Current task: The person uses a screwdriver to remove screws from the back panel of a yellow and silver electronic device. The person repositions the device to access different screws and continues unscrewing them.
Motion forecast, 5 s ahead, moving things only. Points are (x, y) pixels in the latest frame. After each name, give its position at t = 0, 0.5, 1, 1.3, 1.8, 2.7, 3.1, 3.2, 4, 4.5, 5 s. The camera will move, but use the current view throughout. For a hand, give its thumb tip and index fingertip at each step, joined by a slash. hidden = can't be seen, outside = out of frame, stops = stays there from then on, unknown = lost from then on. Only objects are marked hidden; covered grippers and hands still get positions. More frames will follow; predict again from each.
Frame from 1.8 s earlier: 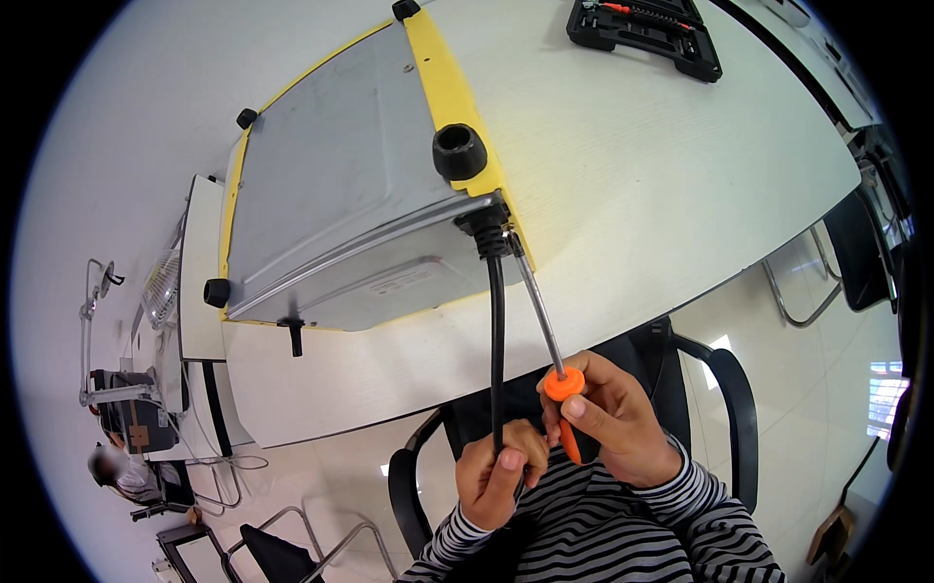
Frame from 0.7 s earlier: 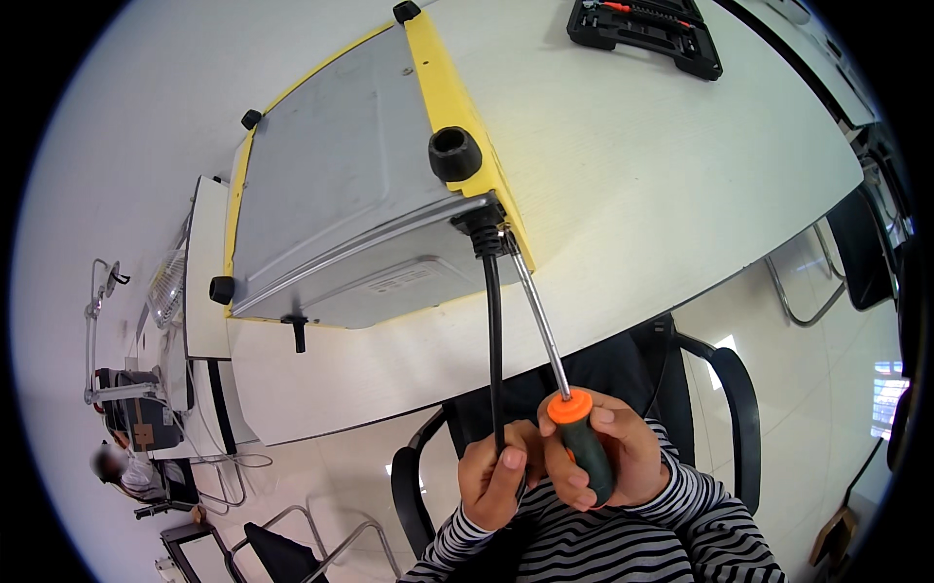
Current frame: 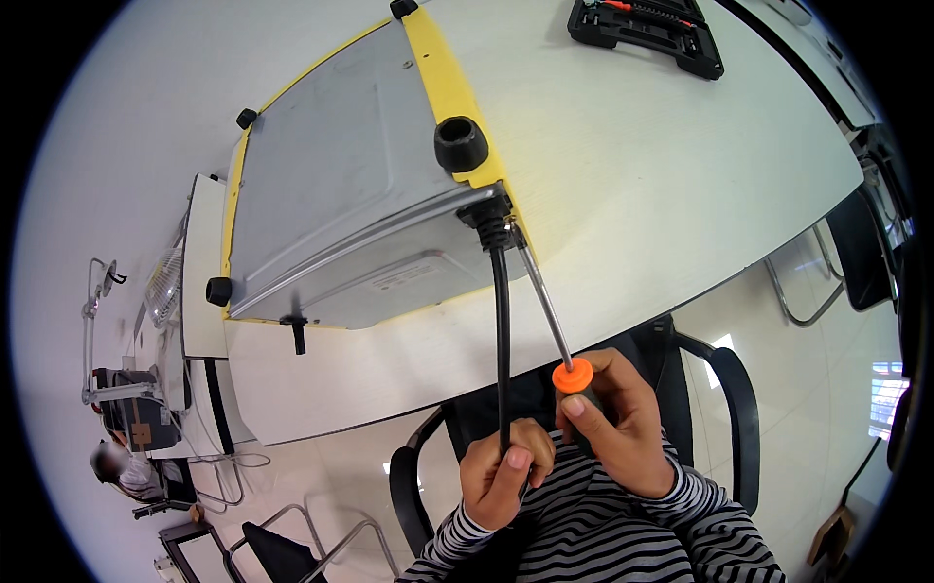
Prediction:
orange and dark green screwdriver: (569, 366) (566, 384) (558, 374) (577, 376) (592, 381) (566, 374) (569, 373) (572, 368) (584, 364) (580, 364) (575, 359)
yellow and silver appliance: (371, 192) (372, 193) (372, 193) (372, 193) (372, 193) (372, 193) (384, 189) (388, 186) stops
black power cord: (504, 338) (502, 340) (522, 299) stops
left hand: (514, 448)/(540, 467) (467, 432)/(509, 414) (582, 477)/(571, 458) (581, 474)/(586, 454) (602, 497)/(589, 465) (593, 492)/(558, 430) (561, 489)/(591, 434) (566, 479)/(588, 424) (595, 478)/(584, 422) (616, 490)/(594, 446) (575, 474)/(584, 444)
right hand: (570, 398)/(562, 372) (595, 397)/(540, 422) (575, 404)/(540, 398) (595, 383)/(552, 394) (619, 409)/(547, 403) (584, 424)/(552, 385) (603, 419)/(560, 390) (600, 417)/(566, 383) (610, 419)/(581, 373) (604, 417)/(577, 384) (605, 425)/(567, 392)

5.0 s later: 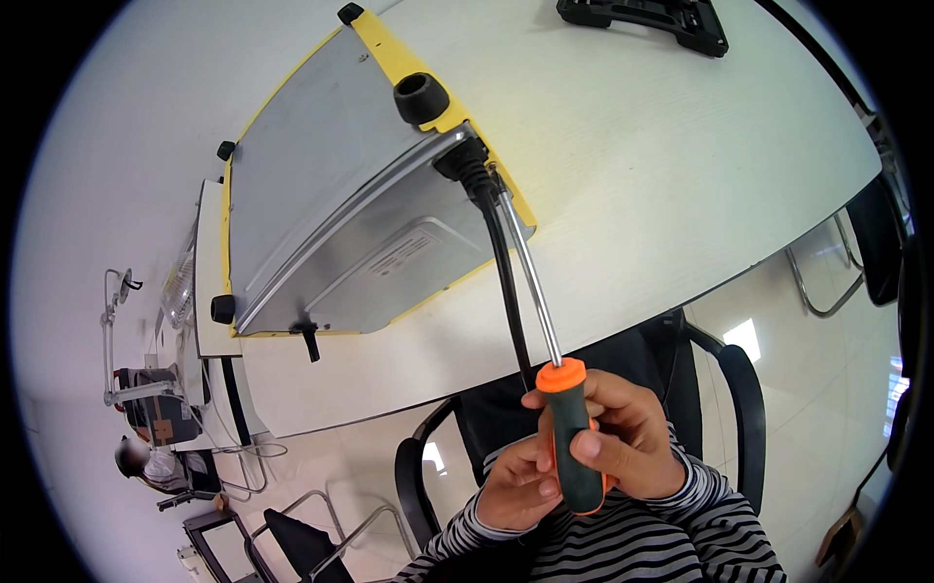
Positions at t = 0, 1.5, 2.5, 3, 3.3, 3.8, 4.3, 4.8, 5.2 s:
orange and dark green screwdriver: (558, 366) (554, 353) (605, 335) (580, 375) (581, 370) (583, 370) (579, 381) (578, 375) (579, 373)
black power cord: (509, 291) (509, 291) (518, 295) (477, 327) (478, 325) (478, 324) (489, 335) stops
left hand: (556, 481)/(567, 451) (566, 510)/(606, 440) (545, 422)/(560, 398) (529, 458)/(549, 440) (524, 457)/(544, 438) (523, 455)/(546, 439) (538, 467)/(559, 454) (543, 471)/(562, 461) (546, 475)/(561, 465)
right hand: (577, 441)/(544, 402) (577, 461)/(557, 398) (608, 406)/(613, 339) (590, 436)/(593, 372) (585, 437)/(587, 370) (589, 439)/(588, 374) (623, 410)/(560, 404) (619, 418)/(580, 387) (591, 426)/(607, 367)

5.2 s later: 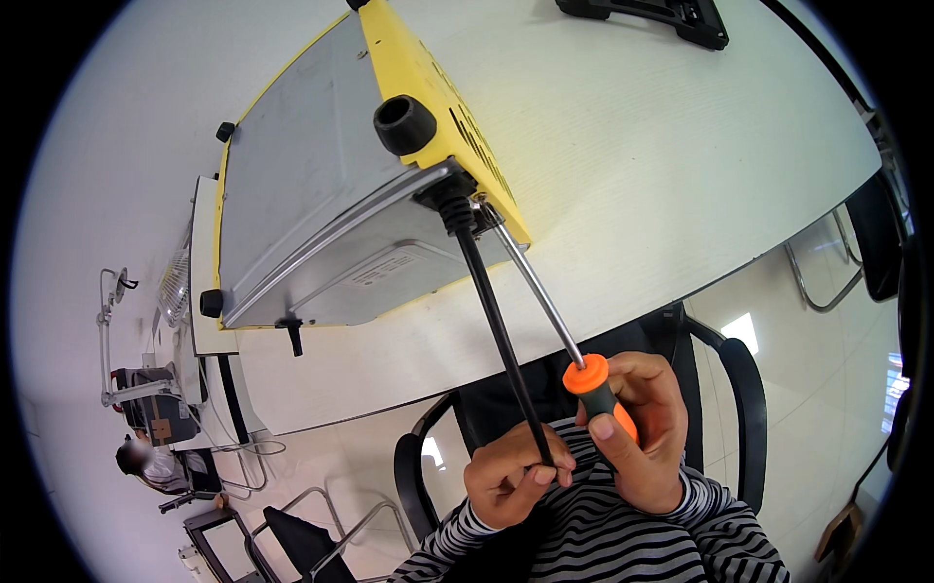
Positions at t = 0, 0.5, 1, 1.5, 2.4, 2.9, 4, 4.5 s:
orange and dark green screwdriver: (581, 366) (610, 353) (589, 373) (563, 384) (536, 393) (553, 371) (585, 329) (611, 303)
black power cord: (496, 328) (496, 331) (488, 331) (484, 336) (484, 336) (484, 336) (484, 336) (526, 264)
left hand: (549, 470)/(563, 459) (551, 462)/(566, 455) (542, 456)/(556, 433) (606, 494)/(607, 482) (524, 515)/(516, 446) (579, 504)/(538, 408) (598, 478)/(559, 404) (588, 396)/(572, 339)
right hand: (594, 420)/(609, 360) (614, 390)/(645, 356) (630, 388)/(580, 375) (603, 405)/(544, 410) (562, 481)/(537, 402) (557, 469)/(571, 381) (618, 455)/(602, 370) (620, 408)/(652, 328)

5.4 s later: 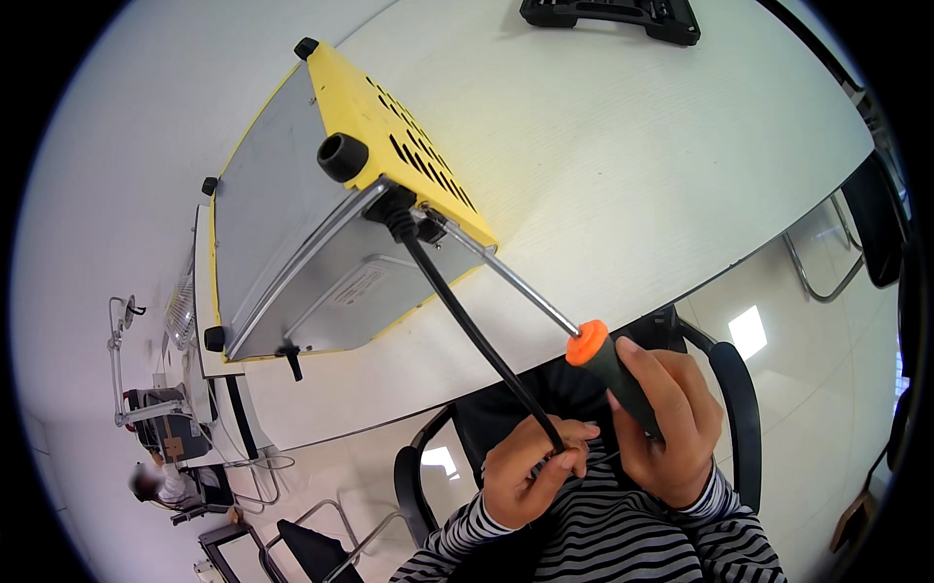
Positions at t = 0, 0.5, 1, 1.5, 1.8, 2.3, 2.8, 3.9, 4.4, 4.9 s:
orange and dark green screwdriver: (581, 337) (558, 358) (545, 359) (547, 362) (541, 365) (577, 339) (549, 353) (557, 355) (545, 381) (572, 350)
black power cord: (464, 321) (464, 323) (472, 325) (473, 328) (471, 328) (467, 340) stops
left hand: (573, 447)/(584, 427) (542, 456)/(552, 435) (519, 457)/(533, 443) (526, 461)/(536, 447) (525, 461)/(536, 450) (534, 463)/(541, 451) (532, 464)/(539, 452) (532, 466)/(542, 452) (538, 468)/(546, 453) (545, 468)/(553, 453)
right hand: (626, 386)/(624, 340) (604, 406)/(560, 404) (551, 424)/(560, 381) (581, 408)/(549, 385) (567, 420)/(551, 387) (596, 371)/(612, 329) (560, 404)/(563, 356) (564, 402)/(570, 355) (573, 430)/(542, 401) (583, 379)/(598, 335)

